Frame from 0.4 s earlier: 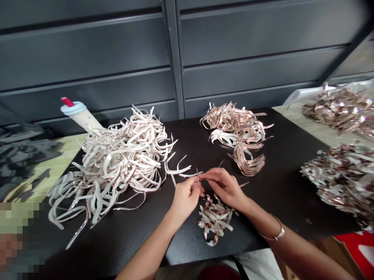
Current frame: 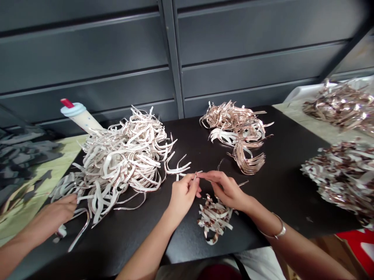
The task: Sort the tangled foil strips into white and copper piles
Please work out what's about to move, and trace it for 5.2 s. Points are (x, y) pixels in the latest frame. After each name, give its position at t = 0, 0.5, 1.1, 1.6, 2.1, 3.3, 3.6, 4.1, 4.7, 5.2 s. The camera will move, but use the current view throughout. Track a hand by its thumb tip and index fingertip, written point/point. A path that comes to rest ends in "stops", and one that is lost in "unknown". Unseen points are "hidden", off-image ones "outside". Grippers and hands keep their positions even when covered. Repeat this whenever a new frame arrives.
copper and white foil strip: (193, 175) (193, 175) (192, 174) (180, 169) hidden hidden hidden hidden hidden hidden
curved copper and white foil strip: (220, 167) (220, 167) (220, 167) (226, 184) (211, 179) (189, 165) (189, 180) (197, 209) (199, 213) (198, 214)
left hand: (198, 178)/(202, 181) (197, 186)/(202, 186) (184, 173)/(190, 170) (170, 174)/(177, 161) (202, 180)/(200, 181) (205, 182)/(203, 193) (201, 179)/(200, 190) (201, 182)/(205, 190) stops
right hand: (214, 183)/(203, 173) (223, 180)/(222, 175) (212, 196)/(202, 198) (246, 186)/(236, 179) (232, 178)/(231, 182) (207, 189)/(204, 189) (205, 183)/(203, 182) (204, 180)/(199, 179) (206, 180)/(203, 186) (205, 181)/(200, 182)

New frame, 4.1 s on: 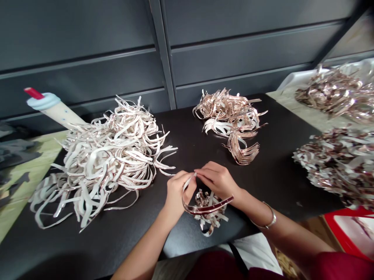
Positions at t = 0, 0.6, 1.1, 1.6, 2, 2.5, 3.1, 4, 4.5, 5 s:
curved copper and white foil strip: (192, 208) (193, 212) (193, 213) (187, 208) (187, 212) (179, 210) (193, 170) (198, 156) (190, 167) (190, 170)
left hand: (195, 177)/(200, 185) (198, 179)/(201, 189) (196, 178)/(200, 186) (196, 177)/(197, 191) (196, 178)/(199, 185) (199, 180)/(201, 188) (204, 183)/(197, 193) (197, 180)/(205, 183) (201, 188)/(197, 170) (202, 190)/(194, 177)
right hand: (199, 175)/(193, 174) (201, 174)/(197, 181) (199, 176)/(194, 177) (202, 173)/(202, 176) (202, 171)/(203, 176) (201, 180)/(204, 183) (197, 182)/(201, 185) (204, 175)/(205, 181) (198, 183)/(196, 178) (205, 177)/(196, 172)

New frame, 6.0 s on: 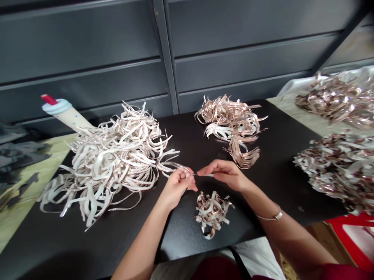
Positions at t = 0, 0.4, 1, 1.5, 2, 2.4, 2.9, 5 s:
curved copper and white foil strip: (186, 171) (183, 164) (198, 173) (191, 174) (194, 174) (193, 173) (196, 177) (179, 179)
left hand: (196, 176)/(192, 176) (187, 175)/(191, 176) (197, 182)/(191, 196) (194, 181)/(197, 178) (193, 177)/(198, 185) (191, 180)/(194, 175) (193, 181)/(199, 178) (178, 172)/(178, 158)
right hand: (212, 176)/(207, 175) (227, 153)/(223, 155) (200, 176)/(203, 177) (200, 179)/(192, 175) (208, 176)/(203, 171) (229, 175)/(208, 173) (202, 174)/(201, 178) unknown

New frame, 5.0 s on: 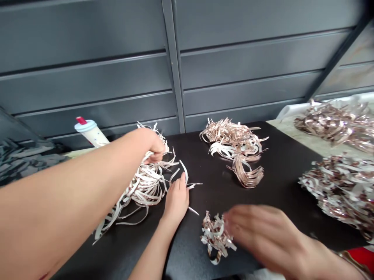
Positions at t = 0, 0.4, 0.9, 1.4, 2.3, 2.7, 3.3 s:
curved copper and white foil strip: (186, 194) (187, 195) (183, 187) hidden hidden hidden hidden
curved copper foil strip with white back: hidden hidden (231, 170) (200, 182) (200, 192) (202, 195) (205, 189)
left hand: (185, 188)/(185, 174) (195, 196)/(190, 174) (186, 181)/(182, 169) (204, 190)/(204, 197) (189, 180)/(189, 186) (193, 182)/(192, 189) (203, 196)/(207, 199)

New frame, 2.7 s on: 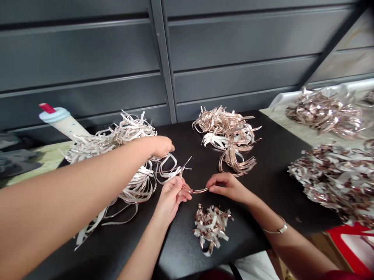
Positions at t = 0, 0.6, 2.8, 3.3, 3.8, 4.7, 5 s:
curved copper foil strip with white back: (195, 191) (197, 185) (190, 173) (184, 171) (182, 183) (196, 216) (198, 220)
left hand: (185, 179)/(184, 184) (195, 192)/(200, 194) unknown
right hand: (208, 189)/(206, 189) (216, 186)/(210, 181) (209, 177)/(209, 181) (206, 186)/(209, 187) (202, 186)/(201, 188) (201, 188)/(197, 190) (201, 186)/(199, 192)

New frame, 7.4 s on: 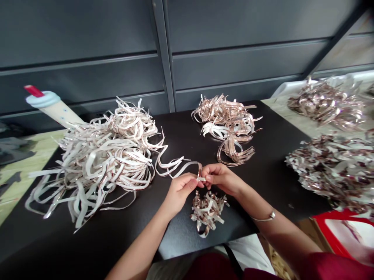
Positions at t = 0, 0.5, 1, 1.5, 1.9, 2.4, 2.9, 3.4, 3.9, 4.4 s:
curved copper foil strip with white back: (198, 166) (196, 162) (195, 165) (188, 168) (187, 168) (191, 171) (193, 172) (191, 173) (184, 172) (191, 173)
left hand: (198, 178)/(203, 188) (196, 182)/(203, 186) (198, 184)/(201, 187) (199, 180)/(199, 174) (197, 182)/(193, 166) (200, 192)/(196, 173) (205, 196)/(197, 173) (202, 189)/(194, 173) (198, 183)/(193, 172) (196, 187)/(199, 183)
right hand: (205, 178)/(204, 181) (198, 178)/(199, 183) (202, 177)/(198, 178) (205, 177)/(193, 173) (202, 186)/(192, 182) (217, 177)/(210, 181) (193, 186)/(199, 184) (195, 182)/(197, 181) (199, 182)/(193, 180) (210, 175)/(206, 170)

